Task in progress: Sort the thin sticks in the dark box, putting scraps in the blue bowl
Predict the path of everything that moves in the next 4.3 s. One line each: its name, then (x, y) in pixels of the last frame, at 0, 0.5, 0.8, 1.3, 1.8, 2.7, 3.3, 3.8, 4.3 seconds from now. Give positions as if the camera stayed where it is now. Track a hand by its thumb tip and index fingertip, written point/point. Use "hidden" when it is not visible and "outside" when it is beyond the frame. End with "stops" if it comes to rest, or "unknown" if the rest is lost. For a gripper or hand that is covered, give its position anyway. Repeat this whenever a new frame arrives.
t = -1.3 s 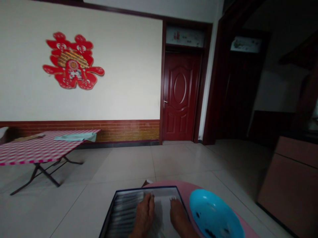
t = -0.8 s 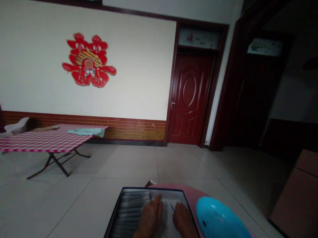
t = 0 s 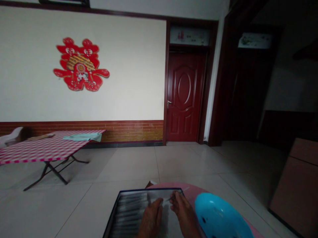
thin dark stick: (169, 199) (167, 202) (170, 197) (168, 203) (168, 200) (162, 205) (165, 204) (165, 206) (164, 208)
left hand: (160, 207)/(163, 200) (163, 209)/(166, 203) (165, 208)/(170, 204) (165, 208)/(169, 209) (163, 208)/(167, 200) (165, 207)/(166, 202) (164, 209)/(166, 205) (164, 210)/(166, 207) (165, 210)/(166, 208)
right hand: (177, 194)/(172, 194) (175, 195)/(171, 197) (168, 202)/(164, 201) (176, 194)/(173, 196) (172, 199)/(168, 203) (197, 201)/(194, 201) (169, 201)/(167, 200) (168, 203)/(166, 201) (166, 203)/(165, 203)

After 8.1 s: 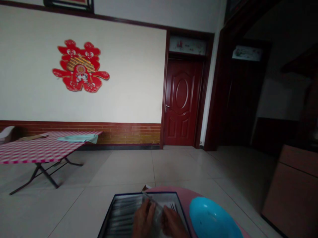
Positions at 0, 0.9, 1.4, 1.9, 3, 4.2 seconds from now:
left hand: (155, 204)/(155, 205) (156, 214)/(160, 209) (156, 216)/(160, 211) (157, 216)/(163, 207) (160, 222)/(161, 226) (160, 227)/(163, 225)

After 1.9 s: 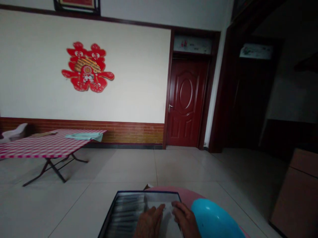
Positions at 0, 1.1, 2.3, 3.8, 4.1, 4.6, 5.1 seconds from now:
thin dark stick: (179, 214) (179, 214) (179, 214) (179, 214) (179, 214) (179, 214) (170, 213)
dark pointed stick: (176, 216) (176, 216) (176, 216) (176, 216) (176, 216) (167, 219) (161, 222)
left hand: (159, 214)/(165, 206) (161, 221)/(163, 225) (161, 226)/(164, 224) (150, 213)/(149, 222) (159, 203)/(157, 215) (152, 203)/(154, 199) (150, 202)/(151, 197)
right hand: (174, 207)/(171, 204) (169, 215)/(167, 212) (170, 213)/(169, 209) (166, 234)/(164, 237) (165, 230)/(161, 227) (171, 230)/(166, 218) (174, 228)/(170, 218)

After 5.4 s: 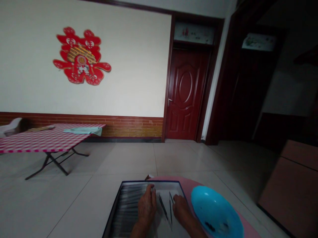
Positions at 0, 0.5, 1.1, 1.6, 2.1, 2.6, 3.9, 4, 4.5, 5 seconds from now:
thin dark stick: (172, 198) (170, 194) (171, 187) (172, 189) (171, 188) (166, 192) hidden hidden hidden hidden
left hand: (153, 191)/(154, 186) (156, 195)/(158, 190) (157, 196)/(159, 191) (160, 198)/(162, 193) (161, 201)/(164, 195) (161, 198)/(162, 195) (163, 203)/(166, 197) (163, 202)/(166, 195) stops
right hand: (177, 205)/(172, 202) (170, 197)/(169, 198) (171, 190)/(166, 186) (176, 187)/(171, 187) (170, 188)/(166, 191) (171, 187)/(169, 187) (213, 227)/(206, 222) (212, 223)/(207, 222) (170, 189)/(167, 188) (167, 194)/(164, 193)

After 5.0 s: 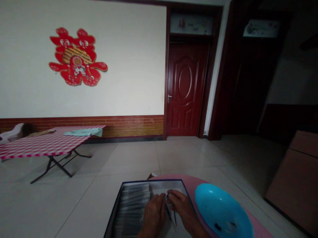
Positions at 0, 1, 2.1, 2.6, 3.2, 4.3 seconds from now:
left hand: (163, 200)/(165, 194) (162, 199)/(164, 196) (161, 201)/(165, 201) (162, 202)/(165, 202) (162, 201)/(165, 197) (159, 197)/(162, 190)
right hand: (169, 193)/(166, 192) (168, 197)/(166, 199) (169, 197)/(168, 203) (169, 197)/(167, 204) (168, 195)/(169, 206) (190, 202)/(184, 202)

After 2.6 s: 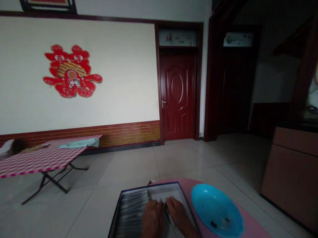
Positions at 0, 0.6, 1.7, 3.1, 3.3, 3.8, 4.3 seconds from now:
left hand: (161, 207)/(164, 207) (160, 205)/(163, 201) (158, 202)/(160, 195) (160, 205)/(164, 196) (161, 206)/(165, 197) (160, 209)/(165, 200) (163, 208)/(164, 211)
right hand: (167, 201)/(166, 208) (166, 199)/(167, 210) (186, 203)/(181, 204) (171, 192)/(171, 190) (171, 194)/(171, 192) (168, 196)/(168, 193) (167, 197)/(164, 197)

